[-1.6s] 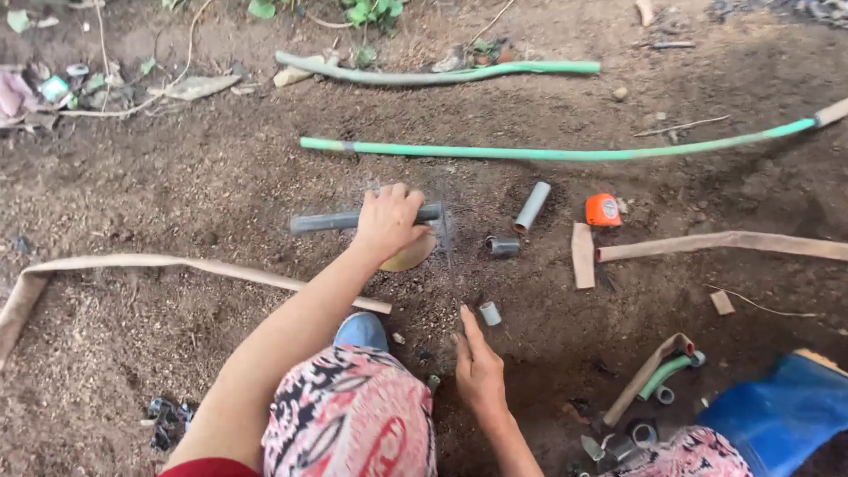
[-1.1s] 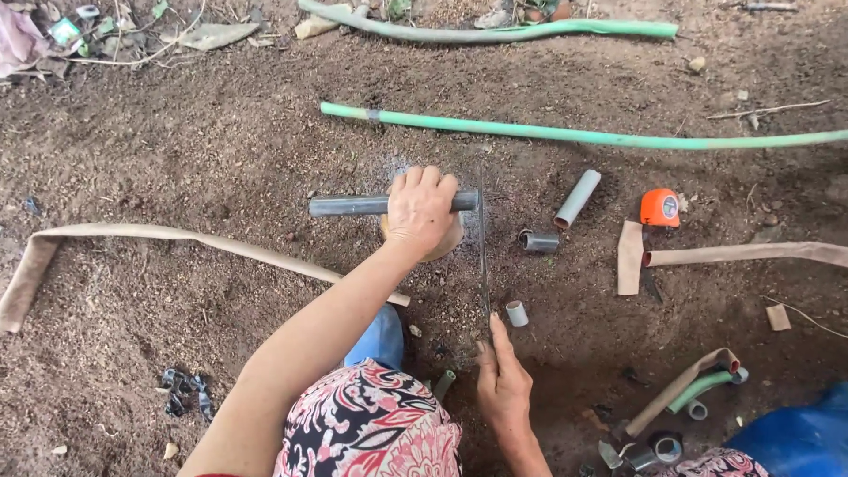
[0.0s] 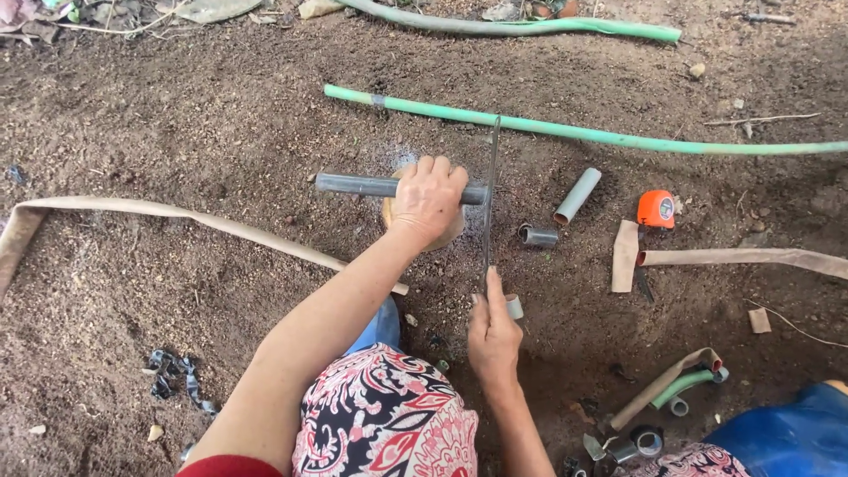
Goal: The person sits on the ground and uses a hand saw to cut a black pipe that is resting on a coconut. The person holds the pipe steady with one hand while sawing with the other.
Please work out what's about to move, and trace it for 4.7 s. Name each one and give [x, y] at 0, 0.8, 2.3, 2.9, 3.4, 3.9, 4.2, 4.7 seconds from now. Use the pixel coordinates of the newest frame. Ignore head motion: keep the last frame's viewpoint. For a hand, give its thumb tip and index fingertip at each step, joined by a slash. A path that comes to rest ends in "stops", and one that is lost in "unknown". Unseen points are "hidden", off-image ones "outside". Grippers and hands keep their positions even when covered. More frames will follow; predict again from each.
thin hand saw: [490, 212] [492, 198] [499, 173] [490, 188] [489, 174] [493, 171] [512, 165] [503, 210]
right hand: [478, 301]/[491, 267] [479, 288]/[492, 257] [488, 264]/[502, 229] [482, 276]/[494, 240] [484, 268]/[495, 232] [503, 262]/[506, 222] [511, 256]/[526, 216] [498, 299]/[513, 264]

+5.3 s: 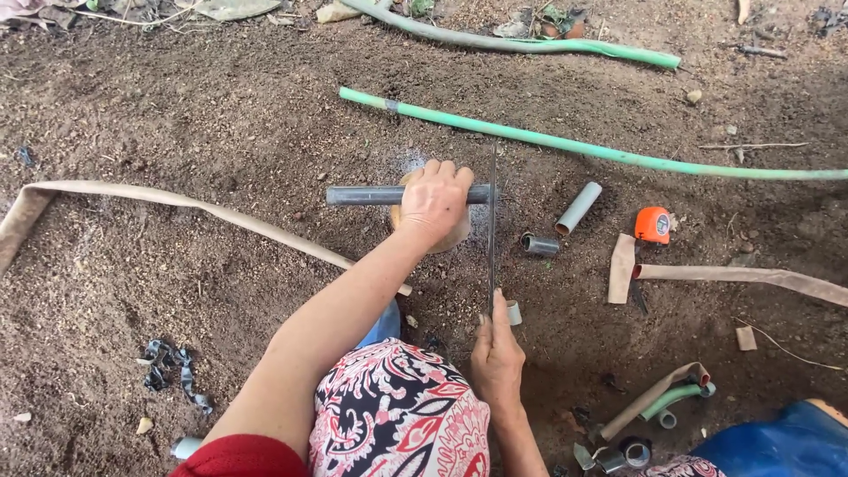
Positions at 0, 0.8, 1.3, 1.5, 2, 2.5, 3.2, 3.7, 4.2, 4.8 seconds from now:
dark gray plastic pipe: [409, 195] [409, 197] [411, 197] [410, 197] [409, 195] [410, 191] [406, 195] [412, 194] [413, 194] [381, 195]
thin hand saw: [493, 238] [495, 215] [498, 181] [498, 202] [496, 198] [498, 202] [494, 198] [503, 179] [507, 168] [466, 166]
left hand: [453, 195]/[454, 189] [457, 200]/[456, 190] [458, 201]/[459, 194] [457, 196]/[460, 192] [459, 195]/[458, 191] [457, 193]/[460, 189] [458, 194]/[457, 194] [462, 193]/[461, 195] [464, 196]/[461, 195] [448, 197]/[436, 184]
right hand: [484, 328]/[501, 293] [482, 303]/[496, 270] [488, 264]/[501, 235] [485, 287]/[499, 257] [484, 286]/[498, 258] [489, 279]/[502, 249] [483, 281]/[496, 249] [485, 267]/[501, 238] [485, 252]/[505, 223] [465, 251]/[477, 218]

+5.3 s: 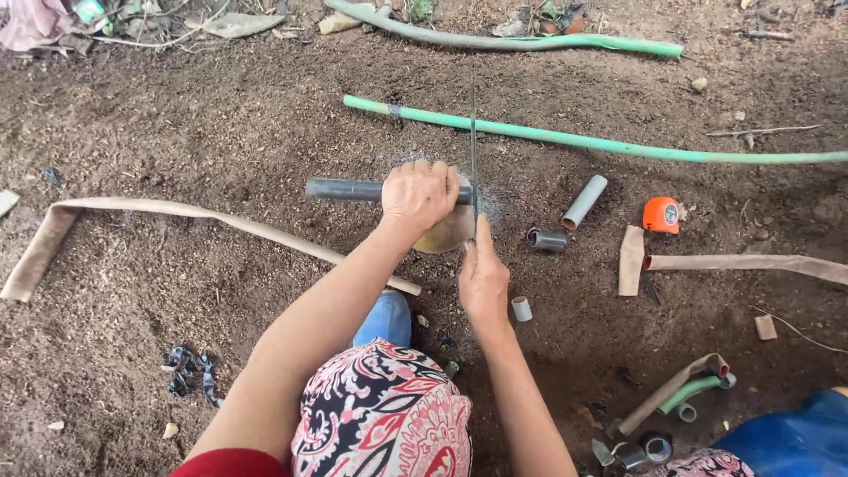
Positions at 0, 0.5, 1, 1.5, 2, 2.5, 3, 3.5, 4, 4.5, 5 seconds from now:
thin hand saw: [474, 162] [473, 170] [471, 189] [471, 185] [470, 188] [468, 185] [467, 187] [466, 186] [465, 188] [466, 193] [474, 187]
right hand: [476, 250]/[484, 213] [473, 260]/[482, 225] [468, 279]/[478, 243] [467, 269]/[479, 237] [467, 273]/[477, 239] [467, 273]/[477, 238] [466, 270]/[475, 235] [466, 271]/[475, 237] [462, 270]/[472, 237] [468, 273]/[474, 240] [472, 262]/[481, 229]

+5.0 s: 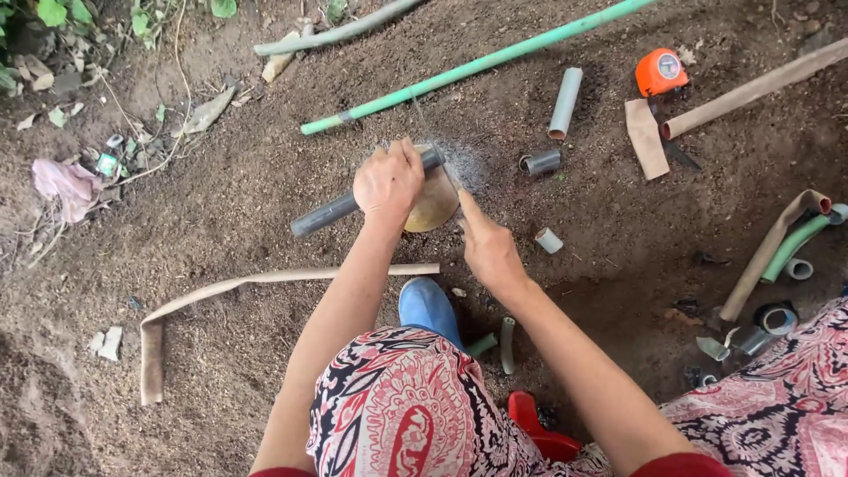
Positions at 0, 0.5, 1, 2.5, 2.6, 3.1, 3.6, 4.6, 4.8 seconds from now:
thin hand saw: [435, 148] [430, 137] [433, 143] [430, 149] [447, 182] [421, 130] [457, 199] [453, 197] [437, 162]
right hand: [467, 222]/[462, 185] [464, 207]/[457, 170] [463, 212]/[457, 173] [464, 231]/[461, 193] [482, 260]/[475, 223] [455, 201]/[446, 165] [492, 276]/[485, 239] [489, 278]/[482, 240] [471, 239]/[464, 204]

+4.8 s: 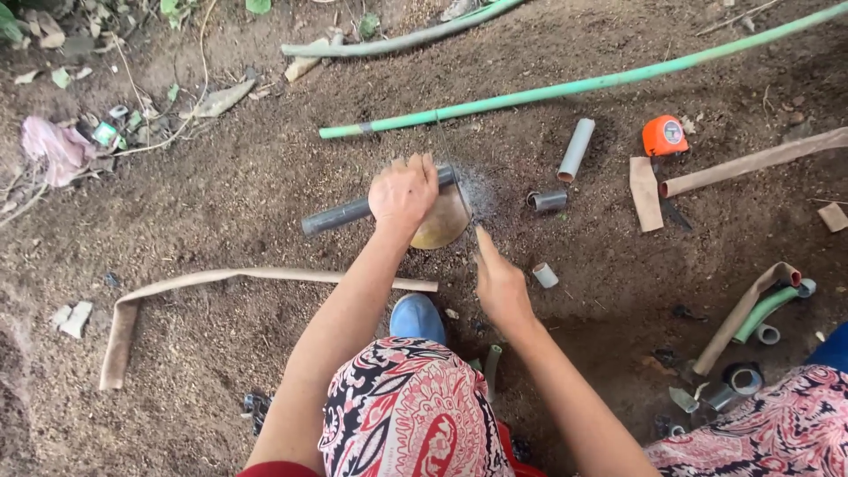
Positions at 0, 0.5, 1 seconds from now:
thin hand saw: [458, 182] [448, 156] [450, 161]
right hand: [482, 260]/[479, 225] [473, 231]/[467, 193] [474, 235]/[469, 199]

